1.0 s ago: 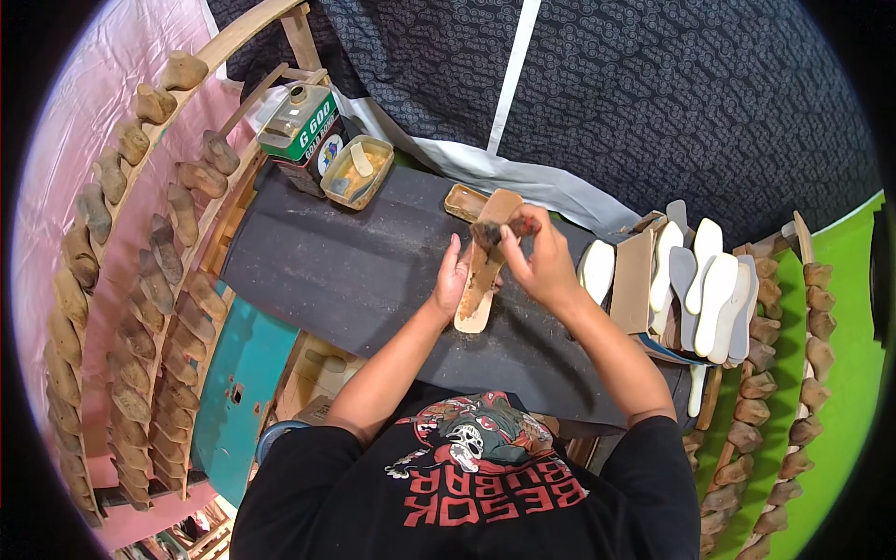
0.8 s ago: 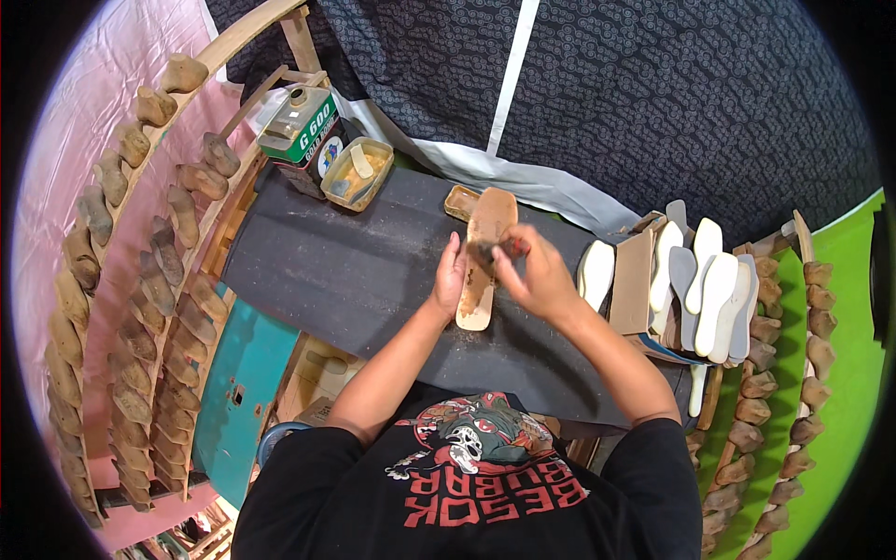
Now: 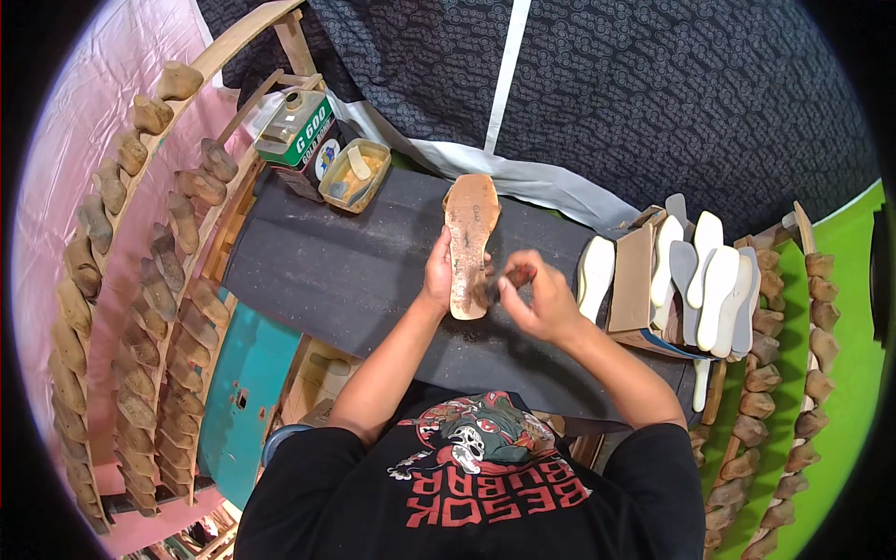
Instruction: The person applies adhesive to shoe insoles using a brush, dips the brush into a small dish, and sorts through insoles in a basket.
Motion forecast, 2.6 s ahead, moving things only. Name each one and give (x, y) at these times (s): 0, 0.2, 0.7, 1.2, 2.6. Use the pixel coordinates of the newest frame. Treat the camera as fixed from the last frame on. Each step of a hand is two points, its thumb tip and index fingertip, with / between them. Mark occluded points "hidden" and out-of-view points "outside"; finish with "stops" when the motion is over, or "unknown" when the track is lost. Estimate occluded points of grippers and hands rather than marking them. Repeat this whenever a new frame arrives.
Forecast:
tan shoe insole: (469, 246) (473, 245) (464, 242) (463, 241) (452, 226)
dark glue brush: (504, 283) (509, 269) (494, 301) (493, 299) (504, 294)
left hand: (443, 227)/(478, 225) (447, 226)/(481, 226) (437, 226)/(470, 225) (434, 225)/(470, 222) (420, 218)/(461, 209)
right hand: (505, 282)/(512, 267) (505, 272)/(512, 255) (496, 294)/(502, 278) (495, 302)/(496, 285) (503, 294)/(512, 278)

